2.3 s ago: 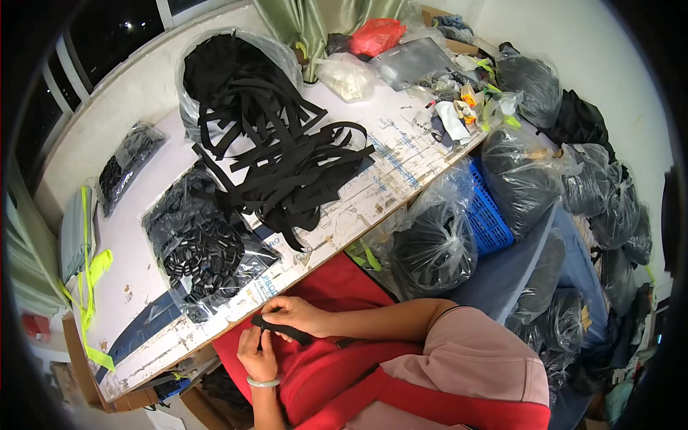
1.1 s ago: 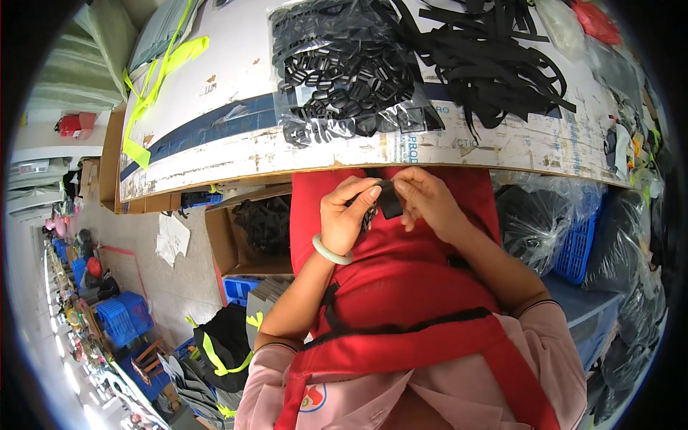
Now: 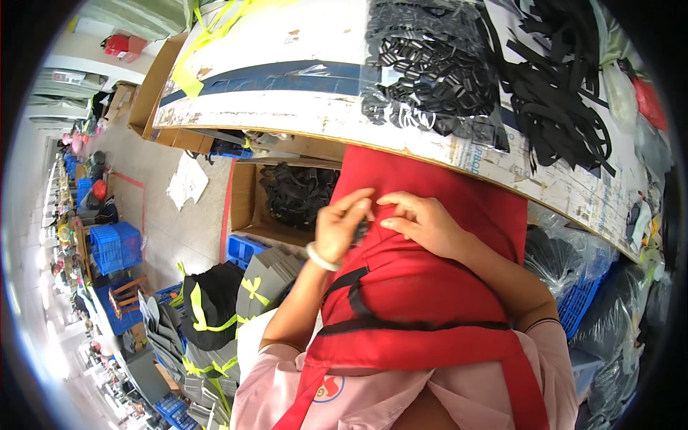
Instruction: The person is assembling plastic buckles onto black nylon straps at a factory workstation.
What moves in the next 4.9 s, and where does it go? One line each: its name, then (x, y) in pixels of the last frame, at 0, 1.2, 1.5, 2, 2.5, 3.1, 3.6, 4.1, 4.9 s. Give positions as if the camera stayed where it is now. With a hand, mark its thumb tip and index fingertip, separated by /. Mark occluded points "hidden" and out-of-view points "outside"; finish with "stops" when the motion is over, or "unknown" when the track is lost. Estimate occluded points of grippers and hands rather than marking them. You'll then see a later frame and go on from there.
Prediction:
black nylon strap: hidden hidden hidden hidden (568, 124) (470, 209) (448, 210) (442, 217) (458, 224)
handful of black plastic buckles: (360, 230) (400, 243) (402, 209) (398, 214) (402, 215) (411, 216) (415, 219) (411, 213) (418, 198)
black plastic buckle: hidden hidden (419, 195) (417, 202) (420, 201) (431, 189) (431, 185) (434, 184) (438, 183)
left hand: (361, 203)/(367, 193) (431, 228)/(430, 234) (410, 187)/(417, 198) (408, 195)/(412, 199) (411, 198)/(414, 202) (427, 190)/(431, 193) (431, 189)/(431, 202) (425, 184)/(428, 195) (436, 192)/(442, 178)
right hand: (391, 225)/(388, 215) (432, 239)/(441, 240) (545, 153)/(545, 151) (550, 159)/(552, 148) (571, 133)/(569, 133) (468, 195)/(462, 185) (445, 187)/(447, 184) (443, 193)/(440, 200) (456, 181)/(448, 177)

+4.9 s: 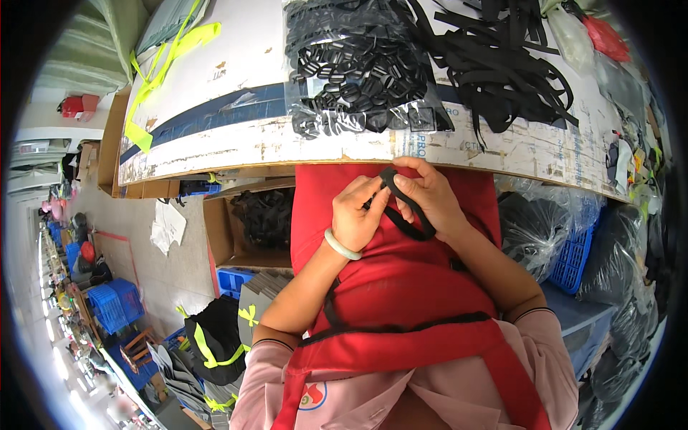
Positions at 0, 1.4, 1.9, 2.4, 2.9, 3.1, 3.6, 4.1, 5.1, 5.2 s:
black nylon strap: (414, 218) (388, 197) (272, 211) hidden hidden hidden hidden hidden hidden hidden
black nylon strap: hidden hidden hidden hidden hidden hidden hidden (462, 137) (412, 229) (413, 231)
handful of black plastic buckles: (368, 202) (366, 232) (232, 272) (348, 247) (335, 234) (363, 221) (357, 224) (364, 226) stops
black plastic buckle: (385, 182) (393, 204) hidden hidden hidden hidden hidden hidden hidden hidden
black plastic buckle: hidden hidden hidden hidden (352, 209) (376, 211) (370, 206) (381, 208) (386, 203) (387, 204)
left hand: (385, 192)/(388, 176) (382, 205)/(387, 199) (220, 241)/(218, 233) (336, 201)/(369, 227) (336, 203)/(350, 214) (377, 217)/(377, 223) (356, 198)/(373, 204) (376, 205)/(389, 212) (376, 199)/(385, 200) (377, 200)/(387, 198)
right hand: (401, 176)/(394, 173) (399, 187)/(397, 198) (384, 191)/(382, 194) (358, 244)/(351, 237) (369, 214)/(375, 211) (389, 214)/(395, 217) (498, 139)/(503, 130) (461, 169)/(465, 169) (402, 204)/(390, 194) (399, 213)/(388, 202)

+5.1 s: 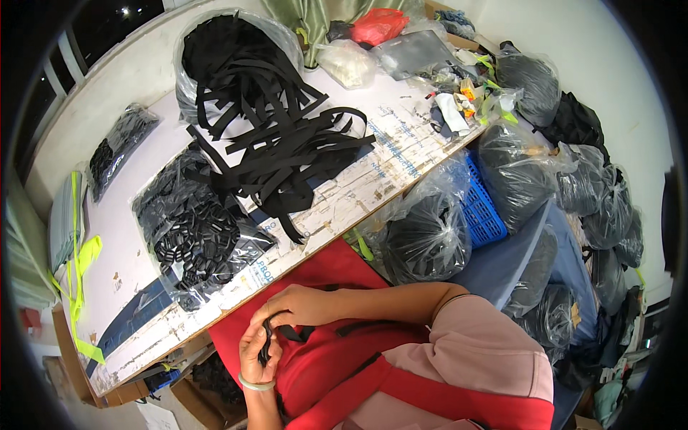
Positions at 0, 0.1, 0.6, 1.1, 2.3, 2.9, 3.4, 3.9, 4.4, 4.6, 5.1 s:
black nylon strap: (292, 332) (295, 332) (292, 322) (286, 326) (277, 338) (261, 321) (251, 338) hidden hidden hidden hidden
handful of black plastic buckles: (264, 350) (264, 351) (262, 339) (250, 336) (252, 345) (246, 336) (250, 364) (256, 392) (265, 367) (259, 359) (261, 346)
black plastic buckle: (267, 326) (268, 325) (258, 314) (257, 315) (250, 313) (254, 313) (253, 353) hidden hidden hidden hidden
black plastic buckle: hidden hidden hidden hidden hidden hidden hidden hidden (268, 335) (272, 333) (255, 327)
left hand: (257, 328)/(265, 324) (258, 328)/(266, 321) (258, 324)/(257, 319) (261, 321)/(257, 315) (240, 320)/(250, 318) (253, 320)/(251, 315) (244, 359)/(243, 352) (231, 376)/(243, 352) (258, 346)/(260, 333) (271, 343)/(259, 327) (247, 330)/(260, 330)
right hand: (271, 322)/(261, 319) (275, 328)/(263, 325) (268, 299)/(269, 298) (268, 311)/(272, 323) (259, 319)/(255, 315) (265, 320)/(265, 308) (250, 317)/(258, 322) (261, 369)/(252, 368) (268, 328)/(273, 333) (268, 324)/(280, 334) (305, 232)/(299, 222)

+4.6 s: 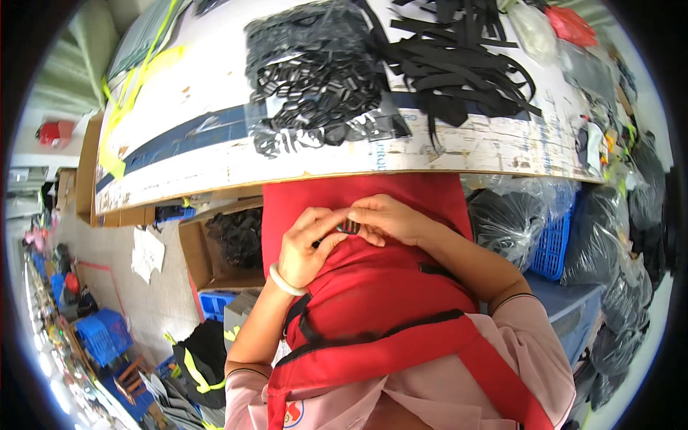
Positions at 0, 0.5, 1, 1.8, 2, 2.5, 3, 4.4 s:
black nylon strap: hidden hidden (405, 211) (380, 225) (378, 227) (353, 211) (353, 226) hidden
handful of black plastic buckles: (317, 244) (326, 231) (330, 234) (333, 241) (333, 243) (337, 234) (329, 244) (330, 227)
black plastic buckle: (349, 225) (333, 207) (347, 202) (350, 208) (349, 206) (350, 203) (352, 221) hidden
left hand: (341, 234)/(342, 211) (322, 206)/(336, 213) (337, 208)/(344, 215) (352, 218)/(350, 207) (345, 213)/(350, 211) (343, 205)/(347, 201) (340, 222)/(344, 215) (327, 208)/(333, 202)
right hand: (351, 212)/(355, 229) (448, 146)/(449, 134) (417, 224)/(423, 215) (362, 198)/(356, 200) (363, 202)/(354, 205) (364, 210)/(364, 201) (358, 212)/(357, 221) (364, 207)/(361, 204)

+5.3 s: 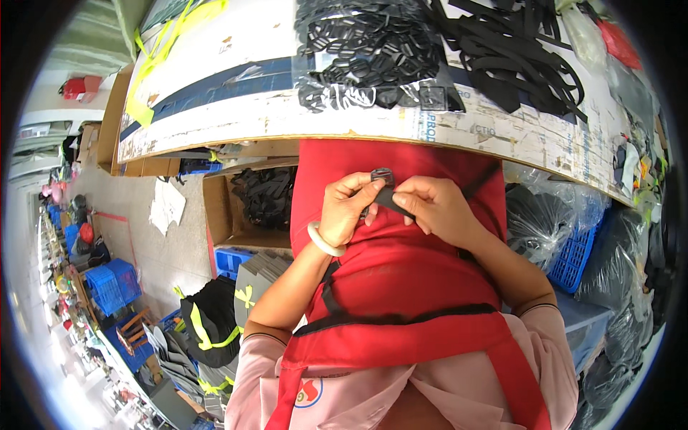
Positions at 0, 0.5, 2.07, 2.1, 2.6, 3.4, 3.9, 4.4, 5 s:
black nylon strap: (401, 206) (402, 192) (395, 183) (393, 186) (388, 194) hidden hidden hidden hidden
black nylon strap: hidden hidden hidden hidden hidden hidden hidden (504, 86) (578, 38)
handful of black plastic buckles: (365, 211) (362, 201) (363, 198) (363, 198) (297, 211) (236, 225) (323, 184) (351, 199) (350, 195)
black plastic buckle: hidden hidden hidden hidden hidden hidden (324, 167) (355, 186) (352, 180)
left hand: (378, 184)/(384, 180) (383, 189)/(384, 180) (374, 174)/(379, 171) (374, 175)/(379, 171) (376, 185)/(380, 175) (226, 221)/(224, 207) (323, 176)/(332, 166) (358, 190)/(359, 189) (359, 184)/(361, 177)
right hand: (400, 201)/(396, 204) (404, 175)/(400, 189) (406, 181)/(404, 179) (404, 182)/(403, 180) (398, 174)/(394, 175) (493, 118)/(497, 103) (499, 94)/(498, 105) (495, 80)/(506, 66) (587, 29)/(581, 11)

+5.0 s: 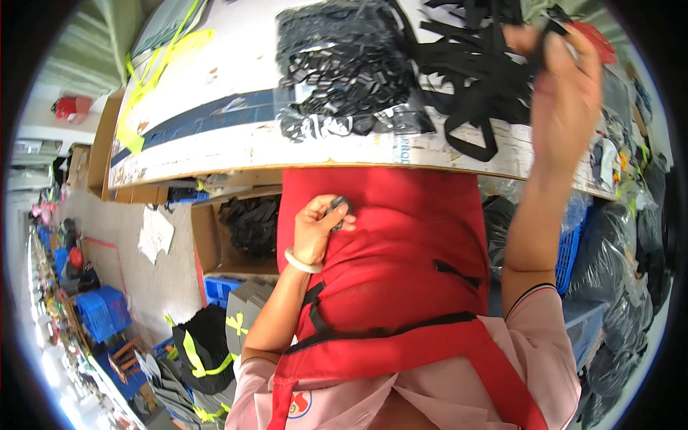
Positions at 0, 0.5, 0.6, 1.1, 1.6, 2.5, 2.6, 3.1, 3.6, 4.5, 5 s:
black nylon strap: (541, 52) (358, 216) (361, 213) (375, 220) (375, 219) (370, 221) (351, 202) (358, 201) (343, 214) hidden hidden
black nylon strap: hidden hidden hidden hidden hidden hidden hidden hidden hidden (444, 132) (391, 229)
handful of black plastic buckles: (337, 217) (344, 241) (342, 238) (332, 220) (335, 223) (341, 229) (341, 230) hidden hidden (328, 221) hidden
black plastic buckle: (339, 203) (347, 200) (348, 199) (357, 196) (351, 196) (357, 201) (356, 207) (360, 198) (335, 235) hidden hidden
left hand: (344, 207)/(347, 200) (347, 210)/(360, 216) (348, 212)/(358, 216) (352, 209)/(356, 203) (353, 207)/(352, 195) (351, 209)/(355, 198) (349, 203)/(356, 198) (356, 203)/(359, 195) (321, 231)/(327, 227) (328, 211)/(332, 198) (369, 206)/(371, 198)
right hand: (549, 41)/(544, 24) (365, 221)/(355, 216) (367, 219)/(360, 217) (371, 201)/(369, 211) (375, 189)/(369, 196) (369, 198)/(360, 200) (366, 204)/(361, 203) (370, 206)/(373, 194) (366, 188)/(366, 195) (446, 132)/(447, 132) (381, 207)/(376, 211)

